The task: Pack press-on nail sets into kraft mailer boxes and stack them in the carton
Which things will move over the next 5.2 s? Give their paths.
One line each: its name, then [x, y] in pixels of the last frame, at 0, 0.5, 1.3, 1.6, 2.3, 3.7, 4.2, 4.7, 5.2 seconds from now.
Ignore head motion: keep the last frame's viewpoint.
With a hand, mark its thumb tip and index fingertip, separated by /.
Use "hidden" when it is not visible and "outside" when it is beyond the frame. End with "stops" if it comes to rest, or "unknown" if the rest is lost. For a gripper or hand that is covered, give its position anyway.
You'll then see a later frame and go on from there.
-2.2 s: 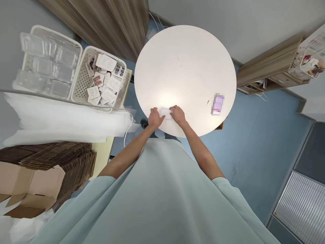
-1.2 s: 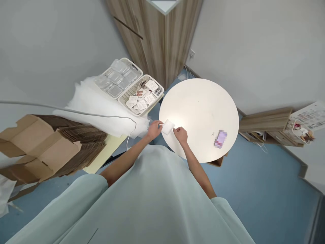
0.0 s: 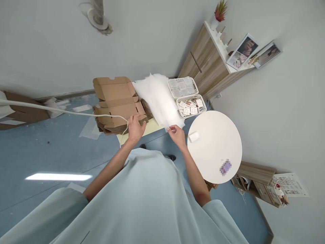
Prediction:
kraft mailer box: [121, 110] [121, 111] [117, 104] [130, 93] [224, 146] [207, 150] stops
left hand: [144, 122]/[143, 116] [136, 119]/[137, 119] [131, 110]/[135, 111] [140, 99]/[145, 101] [222, 150]/[224, 155] [199, 158]/[199, 160] [193, 153]/[195, 153] [195, 151]/[196, 151] [195, 150]/[198, 141]
right hand: [168, 129]/[169, 129] [147, 119]/[148, 118] [143, 124]/[142, 125] [164, 102]/[162, 108] [231, 152]/[225, 153] unknown

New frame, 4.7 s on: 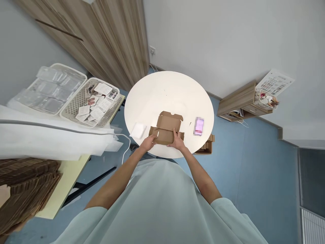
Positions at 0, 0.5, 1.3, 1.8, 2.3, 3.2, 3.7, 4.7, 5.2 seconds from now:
left hand: [155, 143]/[158, 139] [155, 140]/[154, 128] [151, 135]/[149, 134] [161, 136]/[157, 136] [158, 136]/[156, 136] [157, 136]/[157, 136] [157, 138]/[157, 138] [160, 138]/[157, 138] [141, 133]/[134, 127]
right hand: [165, 146]/[174, 128] [166, 144]/[174, 127] [167, 142]/[173, 127] [168, 142]/[174, 127] [166, 144]/[173, 127] [182, 142]/[181, 142] [175, 137]/[176, 139] [178, 138]/[179, 140] [177, 139]/[177, 143]

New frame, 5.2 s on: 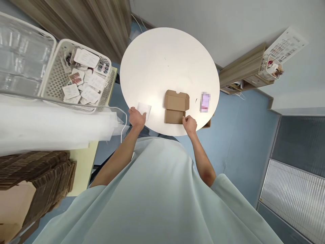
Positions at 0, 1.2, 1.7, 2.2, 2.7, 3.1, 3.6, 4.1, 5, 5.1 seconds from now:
white foam-wrapped packet: [144, 111] [191, 121] [189, 117] [190, 118] [205, 116] [205, 116] [205, 116] hidden hidden hidden
kraft mailer box: [176, 108] [176, 107] [176, 107] [176, 107] [176, 110] [175, 107] [178, 107] [179, 112] [177, 114] [177, 114]
left hand: [145, 114]/[135, 108] [179, 121]/[173, 117] [171, 116]/[169, 113] [171, 118]/[169, 115] [166, 103]/[158, 97] [169, 103]/[162, 96] [171, 105]/[166, 95] [168, 118]/[168, 107] [166, 119]/[167, 118] [165, 119]/[167, 117]
right hand: [184, 117]/[184, 121] [179, 122]/[180, 115] [177, 117]/[180, 114] [175, 119]/[177, 116] [186, 106]/[188, 103] [184, 102]/[186, 99] [186, 106]/[189, 98] [184, 121]/[187, 110] [184, 123]/[180, 122] [185, 123]/[180, 122]

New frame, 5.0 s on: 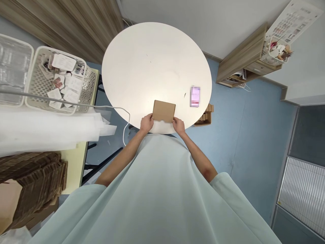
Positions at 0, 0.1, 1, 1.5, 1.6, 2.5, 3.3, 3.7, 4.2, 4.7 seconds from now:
kraft mailer box: [164, 111] [164, 112] [167, 112] [167, 113] [167, 114] [167, 115] [171, 132] [190, 145] [203, 145] [224, 132]
left hand: [153, 118]/[156, 116] [152, 118]/[155, 115] [155, 114]/[153, 111] [156, 113]/[156, 109] [156, 113]/[156, 109] [156, 115]/[155, 112] [164, 136]/[161, 133] [180, 146]/[178, 141] [192, 143]/[191, 140] [215, 136]/[212, 132]
right hand: [173, 121]/[169, 120] [174, 121]/[170, 120] [177, 118]/[174, 121] [178, 114]/[178, 110] [178, 115]/[177, 110] [178, 114]/[176, 113] [179, 136]/[180, 135] [196, 152]/[198, 150] [209, 155]/[210, 151] [228, 138]/[228, 136]

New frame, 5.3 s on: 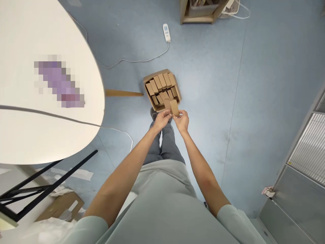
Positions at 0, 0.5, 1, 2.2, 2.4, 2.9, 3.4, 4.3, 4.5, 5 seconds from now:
kraft mailer box: [172, 107] [173, 94] [174, 92] hidden hidden hidden hidden hidden hidden hidden
left hand: [171, 115]/[172, 111] [174, 100]/[175, 100] [173, 98]/[173, 96] [124, 168]/[132, 146] [81, 194]/[97, 162] outside outside outside outside outside
right hand: [173, 115]/[177, 111] [173, 99]/[176, 97] [175, 97]/[178, 94] [143, 144]/[148, 132] [110, 163]/[118, 149] [10, 221]/[32, 194] outside outside outside outside

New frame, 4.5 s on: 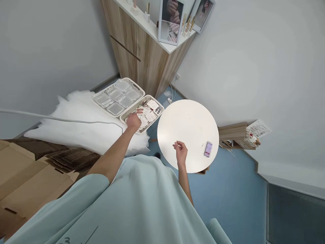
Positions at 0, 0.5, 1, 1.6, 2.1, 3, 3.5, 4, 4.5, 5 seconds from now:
press-on nail set card: hidden hidden [154, 118] [190, 143] [200, 141] [190, 138] stops
left hand: [139, 120]/[137, 115] [138, 121]/[138, 122] [153, 116]/[151, 119] [196, 137]/[190, 138] [200, 145]/[201, 133] [191, 135]/[187, 133] [191, 136]/[188, 132] [193, 138]/[189, 134] [191, 137]/[185, 134] [189, 138]/[183, 134]
right hand: [176, 142]/[176, 142] [174, 142]/[174, 143] [180, 140]/[178, 140] [191, 148]/[189, 152] [199, 146]/[198, 151] [195, 144]/[192, 146] [194, 143]/[190, 148] [190, 145]/[188, 146] [190, 145]/[188, 148] [193, 148]/[190, 146]

